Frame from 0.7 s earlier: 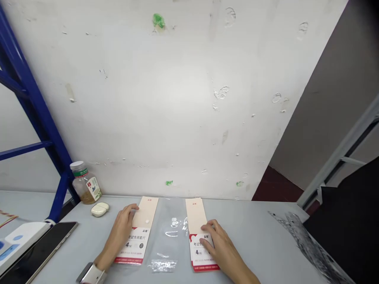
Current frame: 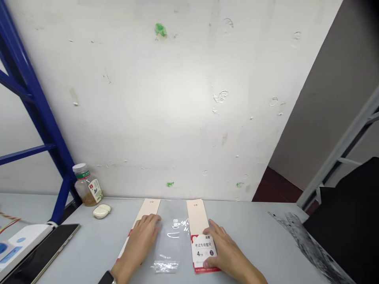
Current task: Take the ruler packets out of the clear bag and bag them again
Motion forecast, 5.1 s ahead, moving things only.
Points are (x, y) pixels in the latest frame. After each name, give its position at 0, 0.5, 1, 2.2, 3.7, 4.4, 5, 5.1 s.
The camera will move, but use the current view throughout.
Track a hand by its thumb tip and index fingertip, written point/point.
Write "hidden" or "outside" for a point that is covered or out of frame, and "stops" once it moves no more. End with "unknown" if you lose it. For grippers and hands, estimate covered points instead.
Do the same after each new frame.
red-label ruler packet card: (201, 234) (204, 232) (199, 244) (186, 245) (144, 230) (142, 231) (139, 230) (139, 230)
red-label ruler packet card: hidden hidden (205, 225) (205, 225) (203, 232) (207, 234) (202, 234) (199, 240)
clear plastic sleeve: (171, 235) (172, 237) (175, 241) (180, 246) (143, 232) (141, 233) stops
left hand: (155, 227)/(161, 223) (172, 225)/(176, 226) (175, 225)/(178, 223) (181, 233)/(183, 236) (142, 229)/(143, 221) (142, 230)/(144, 221) (174, 230)/(180, 225) (174, 229)/(179, 228)
right hand: (211, 268)/(203, 239) (210, 246)/(207, 234) (202, 236)/(202, 225) (194, 244)/(195, 231) (207, 255)/(207, 228) (212, 250)/(211, 237) (204, 231)/(209, 214) (202, 233)/(205, 218)

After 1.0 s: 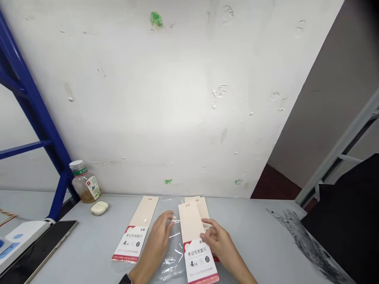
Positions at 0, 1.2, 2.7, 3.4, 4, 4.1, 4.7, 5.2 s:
red-label ruler packet card: (195, 241) (182, 243) (141, 227) (140, 228) (137, 227) stops
red-label ruler packet card: (204, 221) (204, 221) (201, 229) (205, 232) (199, 231) (197, 237) (192, 238) (190, 238)
clear plastic sleeve: (172, 238) (178, 243) (141, 229) (139, 230) (136, 229) stops
clear plastic sleeve: hidden hidden (168, 231) (168, 231) (170, 236) (170, 238) (171, 240) (173, 239)
left hand: (172, 222)/(176, 220) (179, 230)/(181, 233) (141, 226)/(141, 218) (140, 227)/(142, 218) (172, 227)/(178, 222) (172, 226)/(177, 225) (176, 228)/(178, 231) (176, 227)/(177, 231)
right hand: (200, 233)/(200, 222) (191, 241)/(193, 228) (205, 252)/(205, 225) (209, 246)/(208, 234) (201, 228)/(207, 212) (200, 230)/(203, 215) (196, 235)/(197, 222) (195, 236)/(197, 221)

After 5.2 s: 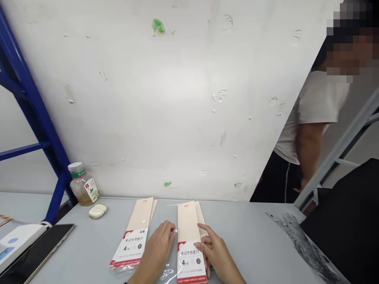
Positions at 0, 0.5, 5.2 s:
red-label ruler packet card: (189, 242) (182, 246) hidden
right hand: (194, 241)/(196, 225) (186, 249)/(191, 226) unknown

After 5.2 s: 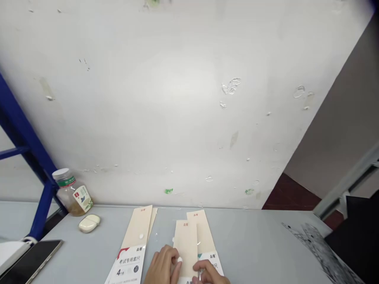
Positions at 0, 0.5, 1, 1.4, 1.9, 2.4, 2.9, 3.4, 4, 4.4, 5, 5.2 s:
red-label ruler packet card: hidden (187, 265) (186, 264) (168, 255) (140, 251) (141, 249) (136, 251) stops
teal-label ruler packet card: (205, 247) (205, 247) (205, 247) (205, 247) (205, 247) (210, 258) (201, 268) (193, 269) (190, 275) (194, 279) (188, 266) (192, 265)
clear plastic sleeve: hidden (187, 265) (186, 265) (170, 256) (140, 253) (142, 252) (136, 254) stops
clear plastic sleeve: hidden hidden hidden hidden (169, 254) (169, 254) (170, 259) (173, 262) (172, 265) (175, 267) (182, 261) (190, 262)

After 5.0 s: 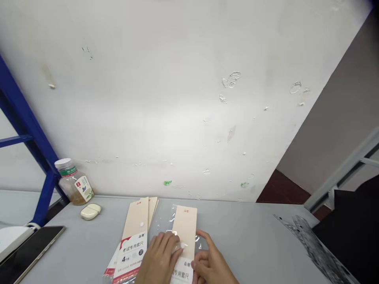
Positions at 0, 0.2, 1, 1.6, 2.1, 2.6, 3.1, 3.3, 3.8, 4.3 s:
teal-label ruler packet card: (184, 248) (187, 246) (145, 240) (181, 248) (184, 245) (184, 249) (183, 262) (183, 259) (181, 257) (179, 253)
clear plastic sleeve: (178, 245) (185, 246) (146, 242) (183, 249) (186, 247) (185, 251) (185, 264) (185, 262) (183, 260) (182, 257)
left hand: (176, 247)/(180, 245) (171, 238)/(172, 236) (138, 224)/(137, 223) (168, 238)/(171, 233) (179, 247)/(179, 234) outside/(185, 247) outside/(180, 251) (179, 278)/(179, 247) (176, 283)/(175, 243) (162, 260)/(160, 231)
right hand: (188, 261)/(193, 233) (196, 252)/(196, 232) (195, 245)/(193, 235) (195, 248)/(191, 233) (199, 244)/(198, 227) (195, 261)/(196, 236) (201, 271)/(199, 243) (200, 262)/(197, 239) (208, 249)/(204, 237) (205, 255)/(206, 229)

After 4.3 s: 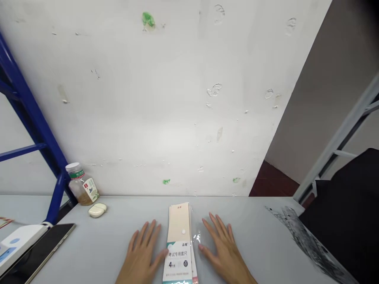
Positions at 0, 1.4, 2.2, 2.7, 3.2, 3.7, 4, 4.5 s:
teal-label ruler packet card: (178, 242) (178, 242) (178, 242) (178, 242) (179, 243) (179, 241) (188, 244) (216, 235)
clear plastic sleeve: (181, 244) (181, 244) (181, 244) (181, 244) (181, 246) (178, 243) (176, 244) (147, 247)
left hand: (164, 249)/(161, 225) (162, 248)/(158, 225) (160, 246)/(156, 223) (160, 248)/(157, 225) (169, 250)/(171, 235) (163, 235)/(163, 222) (163, 239)/(167, 225) (139, 235)/(143, 227)

